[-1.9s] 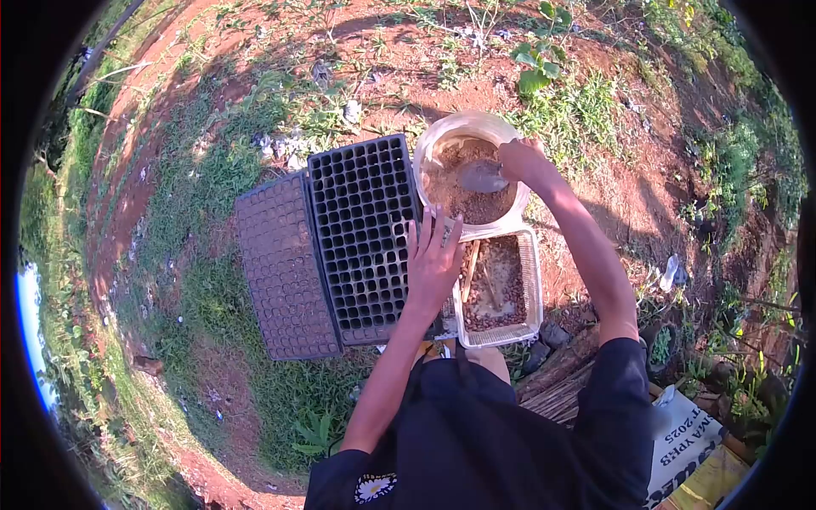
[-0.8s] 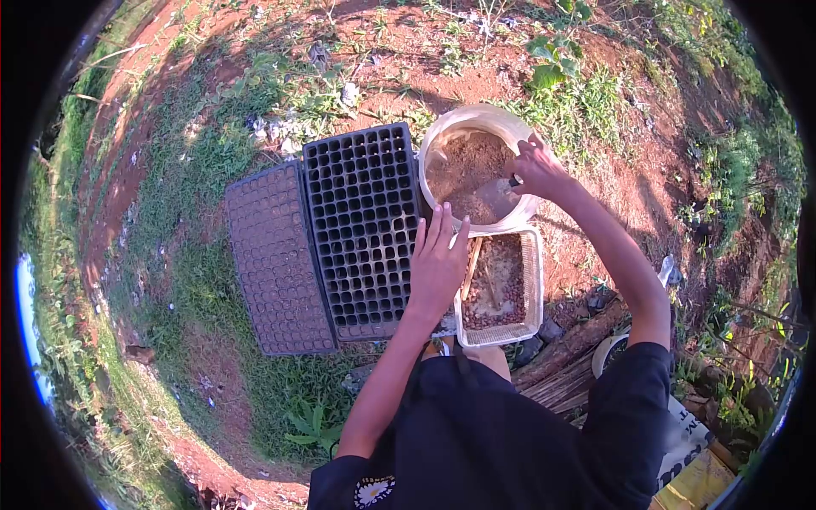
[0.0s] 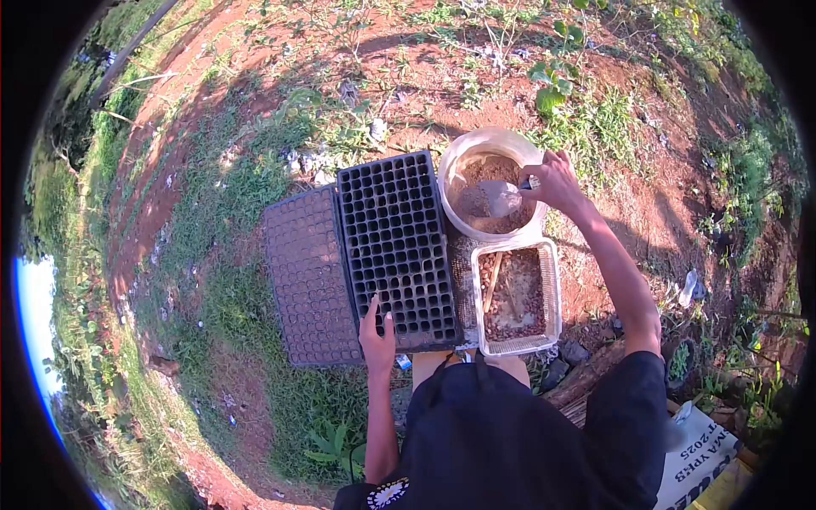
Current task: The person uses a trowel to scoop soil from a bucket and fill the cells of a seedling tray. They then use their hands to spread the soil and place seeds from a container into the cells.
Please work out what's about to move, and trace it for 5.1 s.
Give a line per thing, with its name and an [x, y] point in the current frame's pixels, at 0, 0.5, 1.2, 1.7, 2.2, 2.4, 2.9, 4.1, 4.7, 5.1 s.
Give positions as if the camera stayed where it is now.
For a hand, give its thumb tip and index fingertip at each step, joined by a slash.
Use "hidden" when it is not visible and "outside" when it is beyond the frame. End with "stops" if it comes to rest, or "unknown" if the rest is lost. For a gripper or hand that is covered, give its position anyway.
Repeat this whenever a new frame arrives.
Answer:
metal garden trowel: [506, 196] [511, 195] [509, 190] [510, 199] [470, 300] [456, 336] [451, 360] stops
left hand: [388, 316]/[375, 296] [384, 321]/[370, 303] [388, 323]/[370, 303] [389, 321]/[372, 302] [393, 332]/[388, 318] [405, 336]/[403, 322] [425, 343]/[422, 331] stops
right hand: [522, 197]/[523, 180] [529, 198]/[540, 190] [531, 197]/[540, 187] [535, 204]/[547, 197] [495, 309]/[509, 295] [478, 344]/[490, 329] [466, 373]/[478, 361] stops

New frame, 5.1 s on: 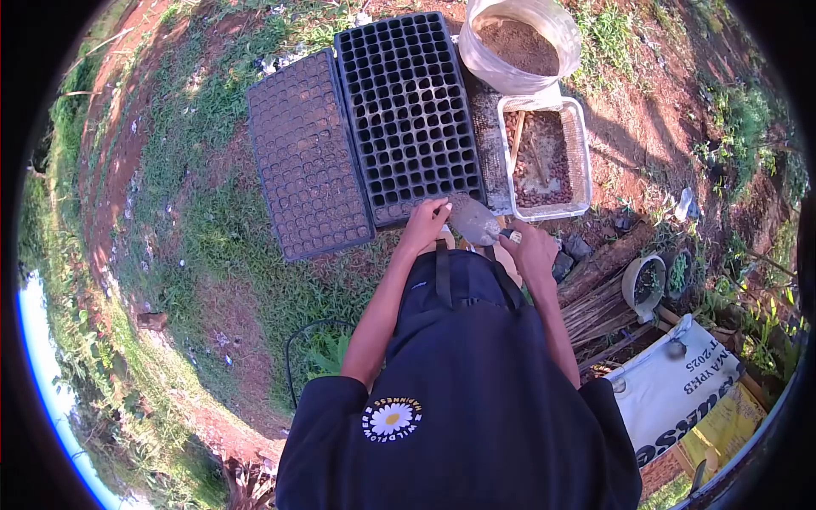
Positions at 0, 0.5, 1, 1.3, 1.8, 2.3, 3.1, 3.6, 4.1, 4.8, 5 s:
metal garden trowel: [481, 226] [494, 202] [542, 65] [477, 186] [468, 226] [469, 198] [469, 205] [464, 199] [466, 182] [528, 49] [538, 64]
left hand: [451, 207]/[445, 200] [427, 194]/[428, 187] [418, 195]/[417, 186] [419, 221]/[413, 193] stops
right hand: [501, 239]/[513, 230] [518, 222]/[530, 211] [571, 84]/[584, 89] [502, 200]/[514, 192] [490, 234]/[501, 224] [493, 201]/[504, 187] [493, 210]/[500, 193] [486, 204]/[493, 185] [488, 188]/[495, 172] [545, 68]/[547, 58] [562, 76]/[563, 78]

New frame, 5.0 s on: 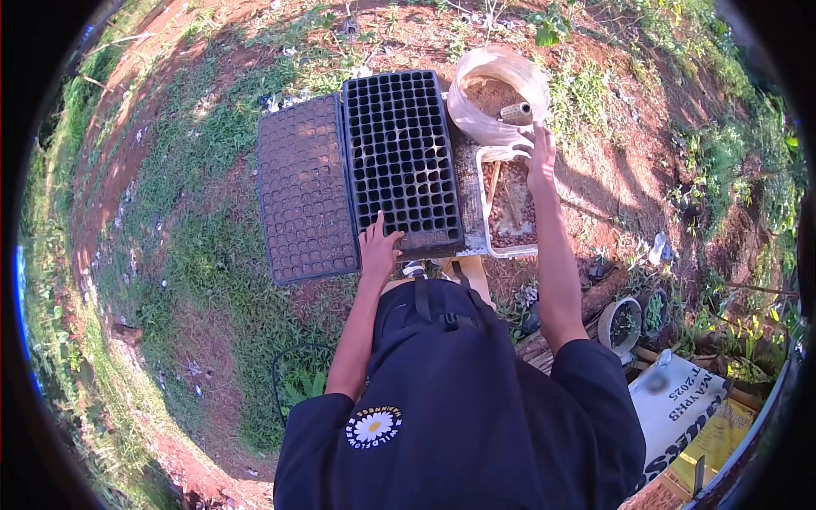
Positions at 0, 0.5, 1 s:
short wooden stick: [511, 208] [515, 212] [463, 227]
left hand: [397, 256]/[401, 234] [403, 255]/[402, 232] [427, 253]/[433, 225]
right hand: [531, 125]/[533, 127] [515, 216]/[521, 209] [475, 233]/[467, 224]

